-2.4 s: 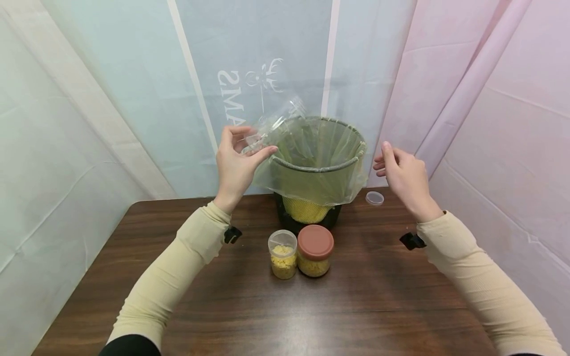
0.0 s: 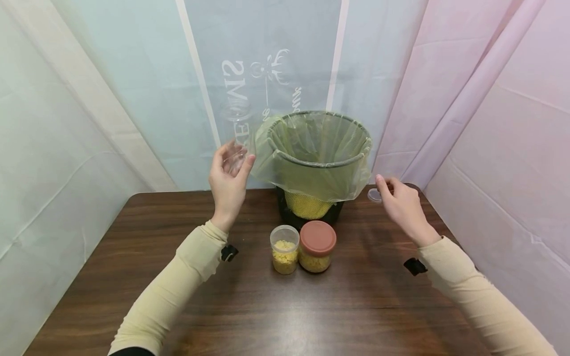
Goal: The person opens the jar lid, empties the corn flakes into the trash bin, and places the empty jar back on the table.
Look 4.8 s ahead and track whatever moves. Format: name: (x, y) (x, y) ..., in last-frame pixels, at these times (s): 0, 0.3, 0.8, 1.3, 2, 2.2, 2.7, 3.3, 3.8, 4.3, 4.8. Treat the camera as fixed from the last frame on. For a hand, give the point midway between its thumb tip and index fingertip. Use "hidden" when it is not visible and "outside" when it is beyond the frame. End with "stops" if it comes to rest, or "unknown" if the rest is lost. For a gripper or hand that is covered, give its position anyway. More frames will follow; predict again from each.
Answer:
tall clear plastic jar: (239, 142) (235, 149) (228, 157) (226, 164) (222, 176) (217, 179) (212, 184) (208, 185) (202, 185) (201, 188) (200, 190)
left hand: (246, 148) (244, 155) (239, 165) (235, 172) (229, 184) (225, 186) (220, 190) (215, 192) (209, 192) (207, 195) (205, 199)
right hand: (386, 180) (384, 182) (377, 191) (373, 199) (374, 209) (374, 211) (376, 214) (380, 213) (384, 214) unknown

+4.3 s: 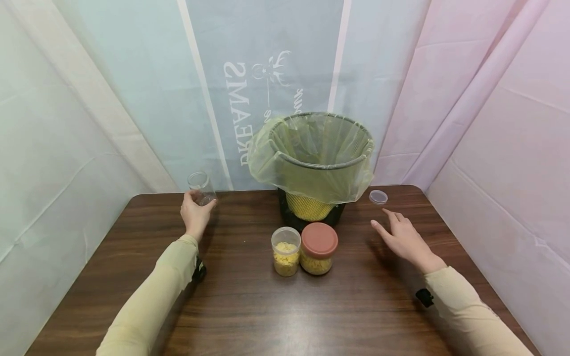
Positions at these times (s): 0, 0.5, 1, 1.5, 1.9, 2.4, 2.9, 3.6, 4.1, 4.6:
left hand: (208, 197) (206, 200) (204, 203) (202, 203) (203, 203) (199, 201) (194, 201) (200, 199) (224, 208) (246, 216)

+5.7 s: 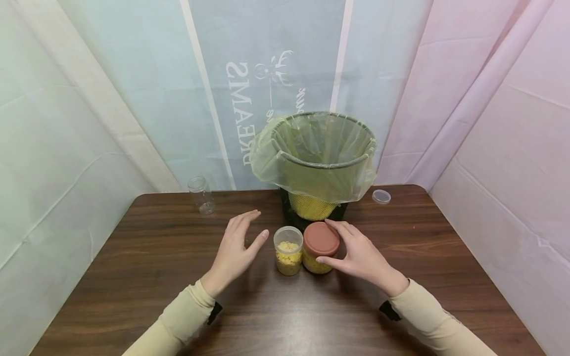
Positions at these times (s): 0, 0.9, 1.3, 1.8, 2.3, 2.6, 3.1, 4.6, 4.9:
wide clear jar of corn flakes: (319, 257) (319, 259) (322, 261) (323, 262) (325, 257) (323, 251) (318, 247) (317, 243) (316, 242)
reddish-brown screw lid: (322, 238) (323, 239) (328, 242) (334, 246) (342, 241) (344, 237) (345, 230) (338, 225) (337, 223)
left hand: (266, 224) (273, 225) (283, 229) (290, 234) (301, 246) (309, 252) (318, 251) stops
right hand: (326, 242) (326, 242) (332, 244) (339, 248) (348, 243) (350, 240) (351, 232) (332, 216) (329, 215)

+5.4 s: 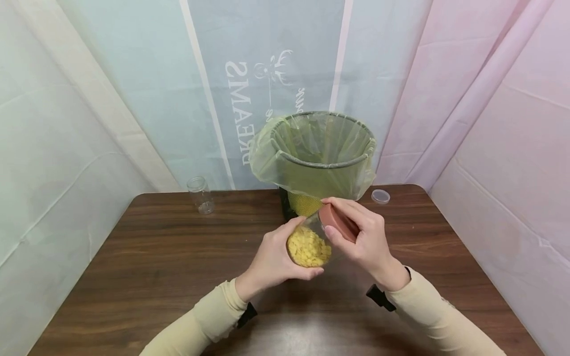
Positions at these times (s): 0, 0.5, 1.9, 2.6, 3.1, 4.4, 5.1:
right hand: (331, 216) (336, 227) (338, 212) (338, 222) (345, 230) (335, 216) (339, 219)

